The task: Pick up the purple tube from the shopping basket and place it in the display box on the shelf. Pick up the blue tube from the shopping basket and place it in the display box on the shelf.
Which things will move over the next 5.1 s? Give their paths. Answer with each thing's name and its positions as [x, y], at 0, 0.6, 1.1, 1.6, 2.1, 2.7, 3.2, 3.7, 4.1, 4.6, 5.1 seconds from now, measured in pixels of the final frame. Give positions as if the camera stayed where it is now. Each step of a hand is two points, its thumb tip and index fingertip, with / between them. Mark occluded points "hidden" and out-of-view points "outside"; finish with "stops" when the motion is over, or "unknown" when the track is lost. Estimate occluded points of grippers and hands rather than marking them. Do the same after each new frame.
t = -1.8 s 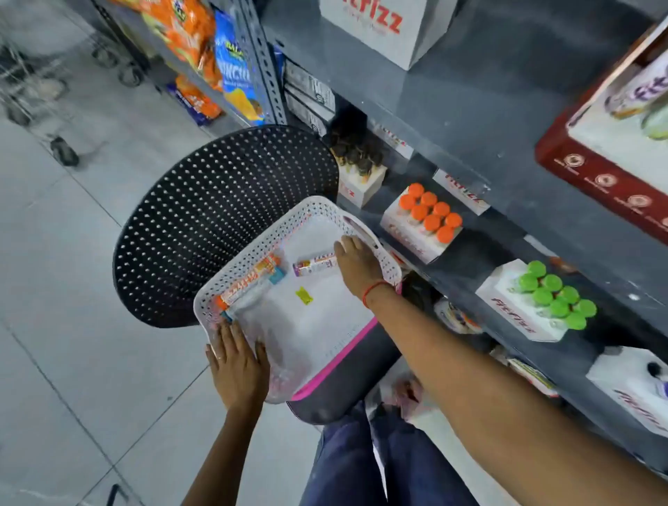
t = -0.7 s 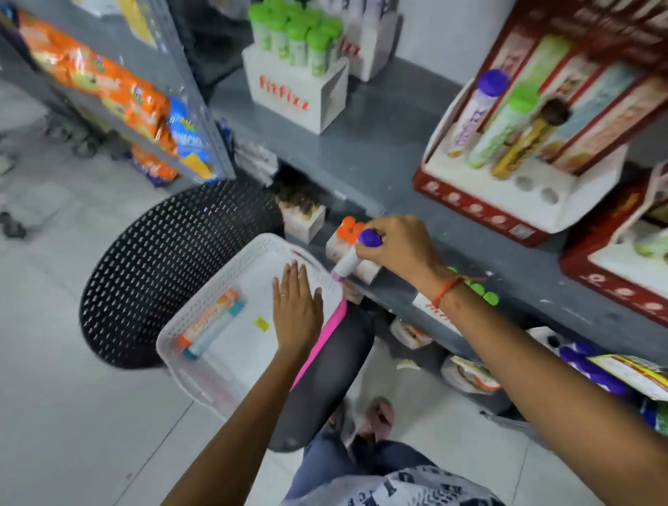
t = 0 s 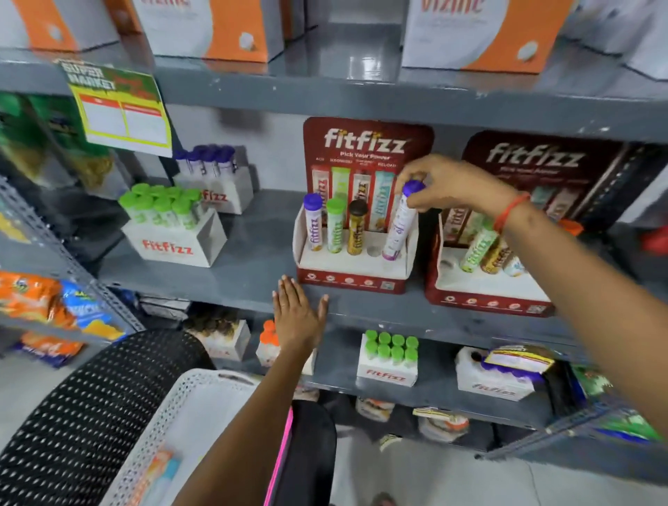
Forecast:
white tube with purple cap: [402, 220] [434, 233] [464, 235] [458, 241] [453, 245] stops
light blue tube with blue cap: [162, 484] [162, 484] [162, 484] [162, 484] [162, 484] [162, 484] [142, 496] [272, 372] [389, 289] [412, 226] [398, 223]
left hand: [323, 297]/[288, 279] [325, 298]/[291, 279] [325, 299]/[291, 280] [326, 298]/[293, 279] [281, 333]/[254, 317] outside outside [253, 401]/[226, 384] [331, 304]/[297, 285] [336, 301]/[300, 283] [336, 301]/[301, 281]
right hand: [410, 202]/[398, 196] [438, 204]/[442, 192] [476, 218]/[468, 197] [475, 233]/[462, 212] [301, 312]/[299, 296] [154, 503]/[139, 499] outside [288, 372]/[283, 340] [388, 280]/[400, 258] [428, 216]/[413, 207] [410, 211]/[408, 198]

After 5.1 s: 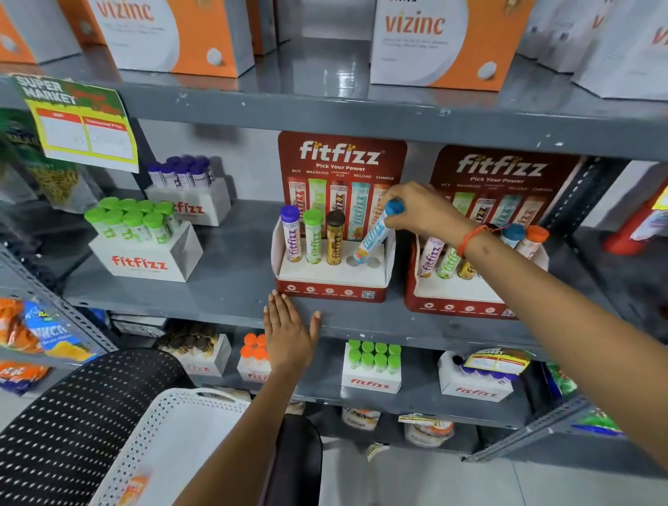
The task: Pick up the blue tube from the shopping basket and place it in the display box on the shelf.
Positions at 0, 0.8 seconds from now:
right hand: [387, 221]/[385, 208] [388, 213]/[387, 191]

